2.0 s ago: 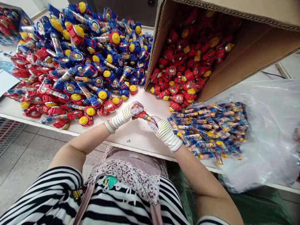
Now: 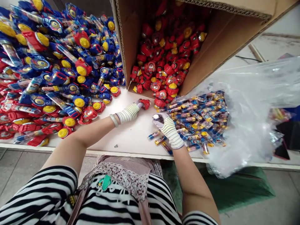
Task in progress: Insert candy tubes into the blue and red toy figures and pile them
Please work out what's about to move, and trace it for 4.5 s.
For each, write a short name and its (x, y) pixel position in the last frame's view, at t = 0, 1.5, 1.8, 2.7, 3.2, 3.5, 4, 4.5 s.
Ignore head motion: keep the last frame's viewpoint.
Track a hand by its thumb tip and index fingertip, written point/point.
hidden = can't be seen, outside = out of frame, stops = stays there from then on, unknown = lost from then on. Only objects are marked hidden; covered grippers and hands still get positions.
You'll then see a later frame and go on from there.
red toy figure: hidden (134, 113) (133, 114) (57, 32) stops
candy tube: (158, 117) (142, 128) (140, 130) hidden hidden hidden hidden hidden
red toy figure: hidden hidden hidden (155, 105) (132, 113) (130, 115) (129, 115) (132, 117)
candy tube: hidden hidden hidden hidden (155, 117) (146, 118) (144, 120) (144, 125)
right hand: (153, 120)/(154, 116) (142, 120)/(135, 129) (139, 122)/(135, 132) (155, 124)/(154, 120) (150, 119)/(150, 114) (147, 121)/(151, 117) (143, 124)/(143, 120) (140, 126)/(142, 128)

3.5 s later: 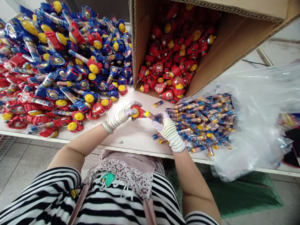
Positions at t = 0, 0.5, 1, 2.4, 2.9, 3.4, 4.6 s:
red toy figure: (138, 112) (137, 113) (140, 115) (131, 110) (126, 105) outside hidden
candy tube: (153, 117) (150, 119) (151, 124) (144, 123) (137, 116) (57, 4) hidden
candy tube: (158, 104) (158, 104) (158, 104) (158, 104) (158, 104) (158, 104) (146, 116)
left hand: (136, 111)/(139, 105) (139, 109)/(141, 108) (140, 112)/(143, 110) (132, 103)/(135, 104) (131, 98)/(132, 101) (141, 77)/(142, 76) (133, 99)/(139, 102)
right hand: (154, 120)/(157, 116) (149, 122)/(149, 119) (146, 124)/(148, 126) (140, 117)/(138, 127) (138, 114)/(136, 117) (160, 107)/(155, 103) (144, 120)/(146, 115)

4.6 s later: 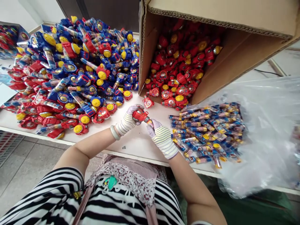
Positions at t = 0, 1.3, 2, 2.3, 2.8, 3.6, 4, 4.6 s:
red toy figure: (140, 116) (132, 110) (72, 36) stops
candy tube: (150, 123) (134, 124) (61, 23) (61, 23) (61, 23) (61, 23) hidden hidden
red toy figure: (148, 102) (148, 102) (148, 102) (144, 103) (140, 114) (139, 117) (135, 120) (96, 58)
candy tube: hidden hidden hidden (168, 113) (150, 125) (145, 129) (141, 137) (87, 43)
left hand: (137, 105)/(143, 108) (131, 99)/(137, 103) (151, 112)/(154, 99) (148, 107)/(145, 98) (146, 117)/(144, 108) (147, 124)/(144, 113) (141, 125)/(142, 114) (169, 104)/(173, 93)
right hand: (147, 126)/(149, 121) (136, 117)/(134, 125) unknown

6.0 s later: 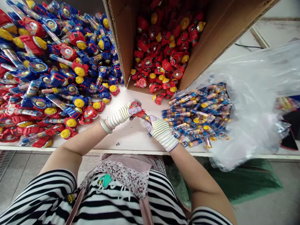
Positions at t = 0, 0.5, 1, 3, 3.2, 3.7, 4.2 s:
red toy figure: hidden hidden hidden hidden (151, 83) (136, 107) (123, 104)
candy tube: hidden hidden hidden hidden hidden (145, 121) (122, 130)
right hand: (143, 121)/(146, 121) (175, 111)/(175, 103) (191, 111)/(192, 105) (179, 115)/(177, 110) (179, 116)/(177, 113) (159, 118)/(155, 110) (123, 129)/(122, 126)

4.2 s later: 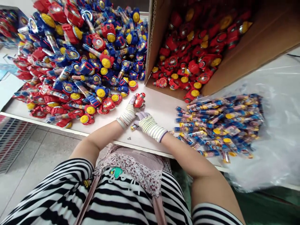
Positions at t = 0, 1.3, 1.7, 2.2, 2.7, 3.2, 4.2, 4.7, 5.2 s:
red toy figure: (139, 101) (148, 113) (143, 116) outside outside outside outside outside hidden
candy tube: (135, 126) (161, 124) (156, 130) (126, 76) outside outside outside hidden hidden
red toy figure: (161, 83) (161, 83) (161, 83) (161, 83) (163, 89) (152, 104) (155, 108) (146, 107) hidden
candy tube: hidden hidden hidden hidden (171, 114) (168, 113) (161, 123) (152, 125) hidden
left hand: (135, 93)/(141, 98) (158, 108)/(154, 111) (156, 116)/(152, 115) (118, 21)/(111, 3) (163, 96)/(166, 86) (153, 97)/(155, 95) (159, 98)/(161, 97) (154, 101)/(155, 100) (127, 39)/(132, 41)
right hand: (136, 126)/(135, 123) (155, 122)/(156, 126) (151, 124)/(149, 133) (183, 115)/(181, 112) (170, 114)/(170, 109) (166, 115)/(165, 109) (156, 117)/(155, 123) (151, 116)/(147, 126) (182, 111)/(182, 106)

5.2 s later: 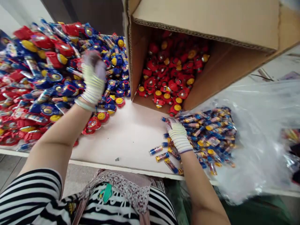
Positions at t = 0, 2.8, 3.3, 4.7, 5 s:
red toy figure: hidden (130, 118) (133, 121) (57, 16) hidden
candy tube: (166, 120) (141, 129) (141, 135) hidden hidden
left hand: (108, 62)/(113, 63) (138, 124)/(136, 108) (140, 124)/(136, 111) unknown
right hand: (167, 124)/(166, 118) (138, 130)/(142, 131) (140, 130)/(141, 133) (160, 131)/(158, 127) (193, 128)/(192, 123)

